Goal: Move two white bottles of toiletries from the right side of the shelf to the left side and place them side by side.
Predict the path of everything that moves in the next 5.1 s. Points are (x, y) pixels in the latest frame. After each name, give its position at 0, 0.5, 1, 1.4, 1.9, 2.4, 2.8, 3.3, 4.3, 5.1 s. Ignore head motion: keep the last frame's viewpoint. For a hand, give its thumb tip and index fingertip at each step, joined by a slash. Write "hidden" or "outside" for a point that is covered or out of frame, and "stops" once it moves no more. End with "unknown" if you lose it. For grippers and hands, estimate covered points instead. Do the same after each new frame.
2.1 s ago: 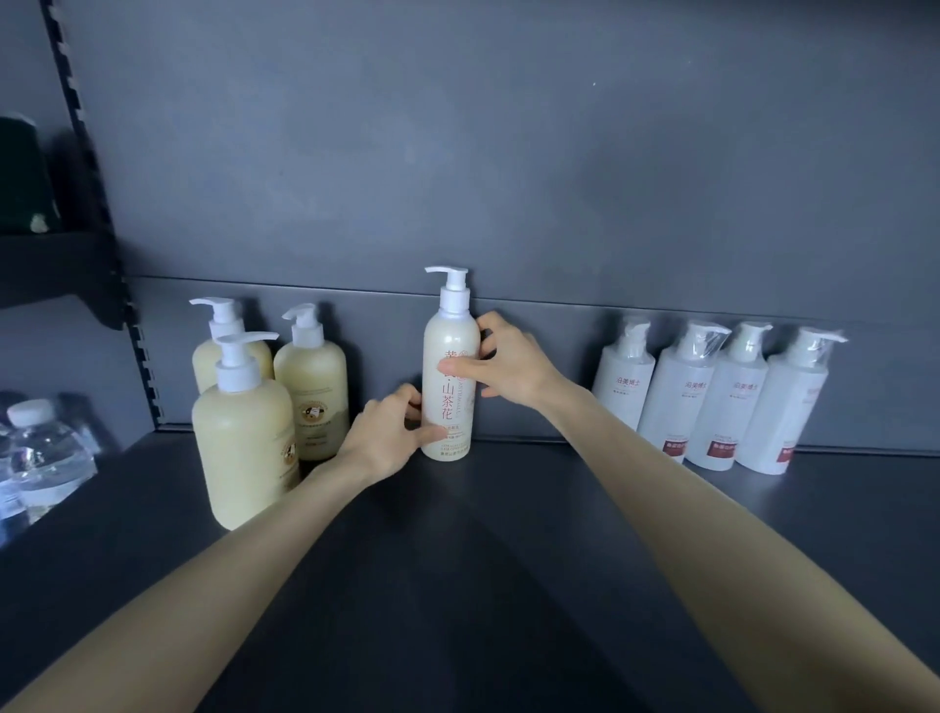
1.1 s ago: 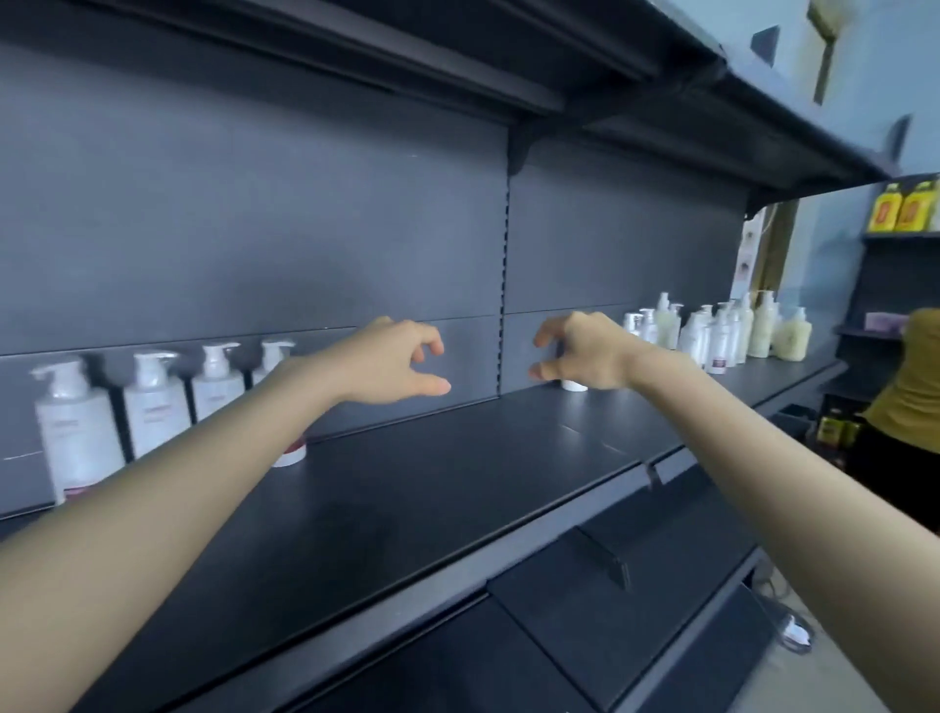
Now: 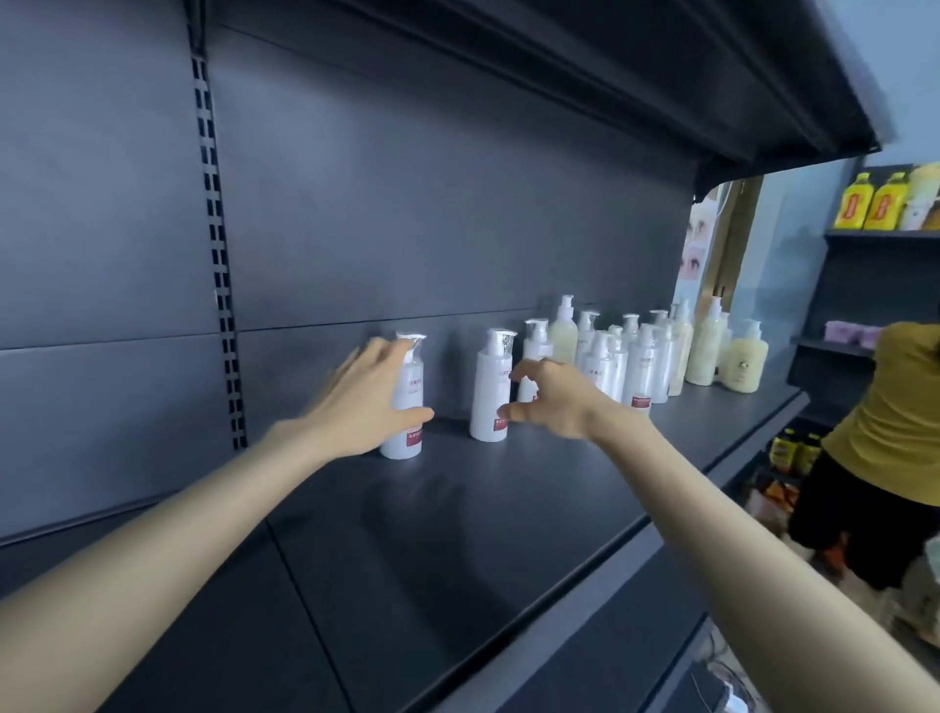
white pump bottle with red label: (404, 397) (404, 397) (407, 396) (356, 403) outside outside outside outside outside outside
white pump bottle with red label: (492, 387) (492, 387) (492, 385) (432, 380) (159, 488) outside outside outside outside outside
left hand: (432, 407)/(413, 342) (434, 399)/(369, 361) (433, 397)/(399, 388) (387, 385)/(351, 379) outside outside outside outside outside (11, 496)/(38, 430)
right hand: (497, 409)/(509, 373) (491, 388)/(507, 355) (480, 379)/(492, 369) (416, 363)/(428, 355) (80, 469)/(147, 439) outside outside outside outside (187, 460)/(222, 402)

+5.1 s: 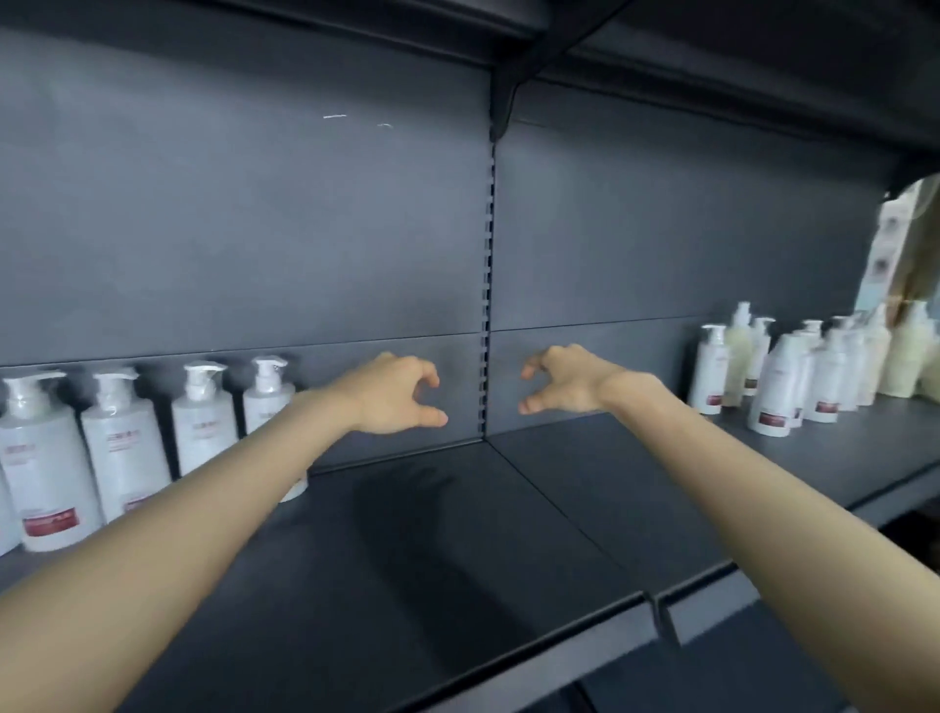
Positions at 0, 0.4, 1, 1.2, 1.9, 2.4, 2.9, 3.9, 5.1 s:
white pump bottle with red label: (777, 387) (777, 387) (777, 387) (777, 387) (778, 385) (772, 371) (670, 495) (330, 443) (334, 423)
white pump bottle with red label: (799, 382) (799, 382) (799, 382) (799, 382) (798, 377) (789, 358) (678, 434) (396, 402) (387, 415)
left hand: (450, 413)/(439, 382) (744, 398)/(718, 357) (818, 386)/(800, 356) (803, 384)/(779, 351) (794, 388)/(773, 365) (790, 366)/(761, 345) (703, 475)/(645, 442) (363, 436)/(317, 411) (346, 441)/(306, 424)
right hand: (519, 405)/(522, 373) (803, 401)/(797, 369) (864, 389)/(859, 362) (839, 376)/(838, 350) (791, 363)/(783, 353) (785, 331)/(772, 328) (688, 398)/(665, 387) (381, 376)/(392, 362) (373, 395)/(379, 373)

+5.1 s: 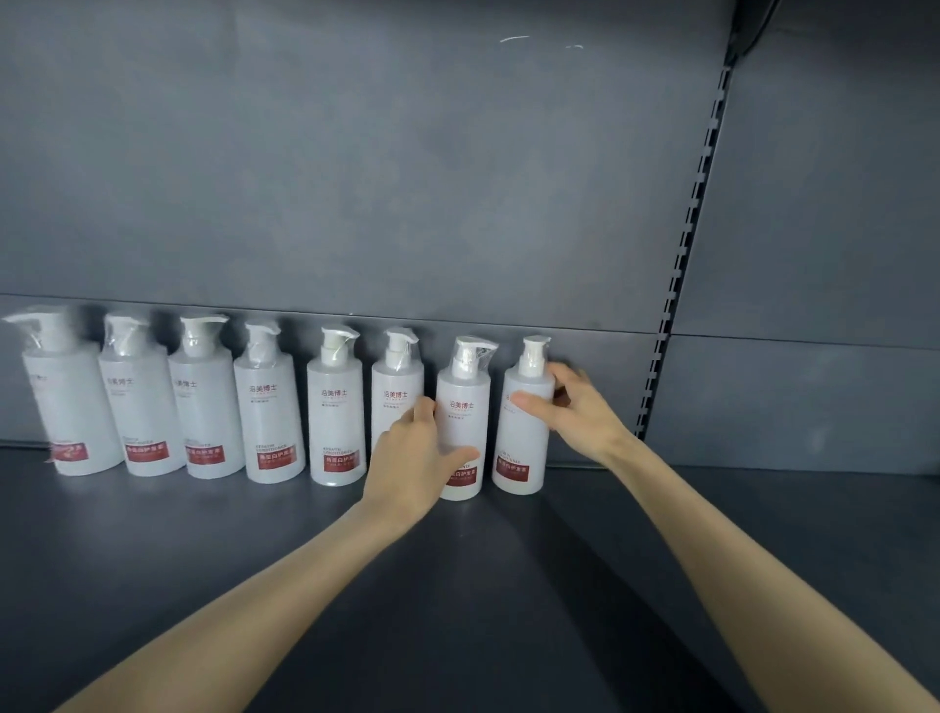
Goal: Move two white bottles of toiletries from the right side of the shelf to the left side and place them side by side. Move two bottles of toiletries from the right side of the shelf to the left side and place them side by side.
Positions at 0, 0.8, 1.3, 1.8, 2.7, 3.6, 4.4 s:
left hand: (474, 442)/(434, 412) (467, 442)/(445, 425) (580, 450)/(559, 417) outside outside outside outside
right hand: (513, 394)/(524, 368) (545, 396)/(545, 365) (676, 419)/(684, 388) outside outside outside outside/(932, 529)

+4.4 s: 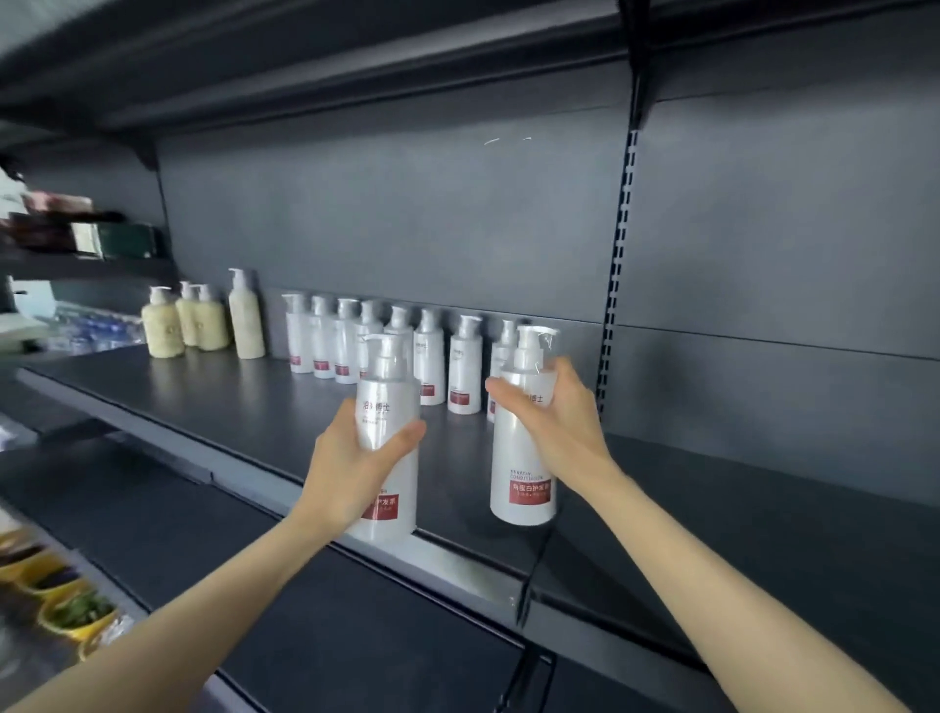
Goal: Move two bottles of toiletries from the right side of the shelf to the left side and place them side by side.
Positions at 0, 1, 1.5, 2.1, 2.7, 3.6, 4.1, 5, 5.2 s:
white pump bottle with red label: (385, 441) (258, 357) (268, 350) (266, 341) stops
white pump bottle with red label: (524, 428) (335, 355) stops
left hand: (421, 419)/(398, 407) (276, 352)/(266, 343) (281, 350)/(275, 339) (266, 381)/(259, 384) (476, 427)/(504, 378) outside outside outside outside
right hand: (488, 380)/(520, 377) (304, 334)/(340, 321) (299, 335)/(340, 322) (328, 355)/(361, 340) (568, 466)/(626, 431) outside outside outside outside

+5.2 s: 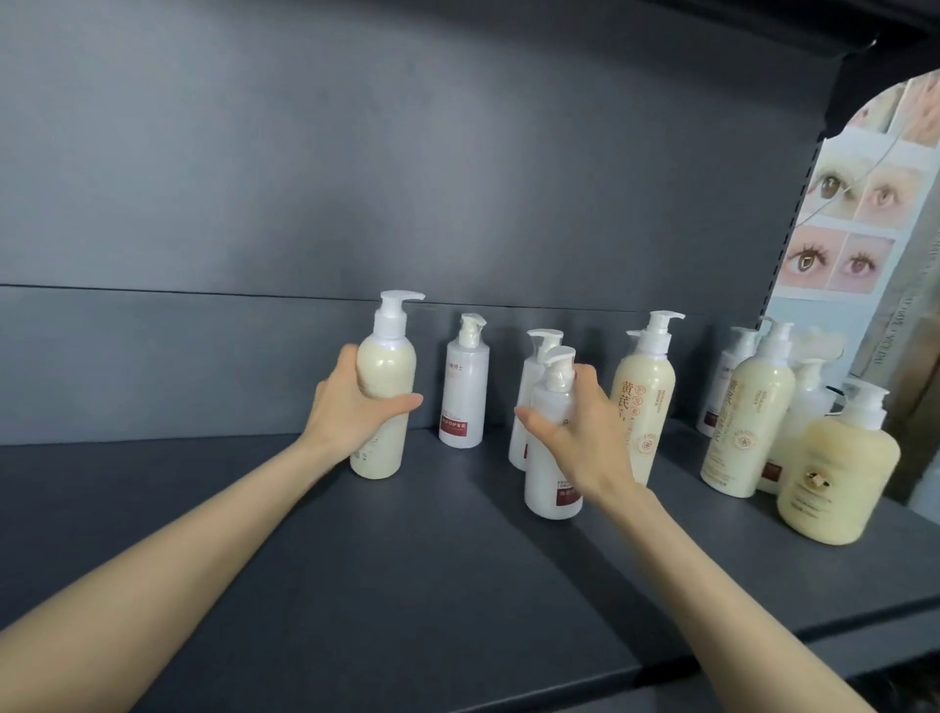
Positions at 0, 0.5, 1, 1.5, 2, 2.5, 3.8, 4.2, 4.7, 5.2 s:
tall cream pump bottle: (383, 390) (54, 532) hidden hidden hidden hidden hidden hidden outside outside
white pump bottle with red label: (554, 435) (341, 475) outside hidden outside outside hidden hidden outside outside
left hand: (420, 393)/(381, 358) (167, 498)/(89, 448) unknown
right hand: (519, 402)/(552, 380) (275, 436)/(338, 386) unknown

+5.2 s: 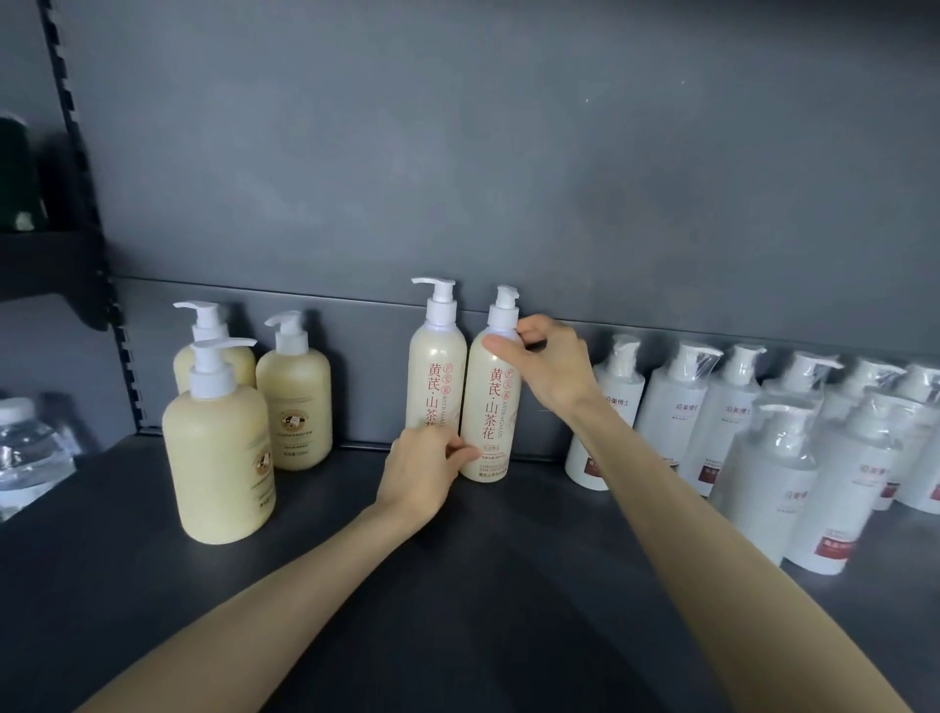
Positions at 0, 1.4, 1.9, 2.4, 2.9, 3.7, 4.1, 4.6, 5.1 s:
left hand: (476, 442)/(462, 450) outside unknown

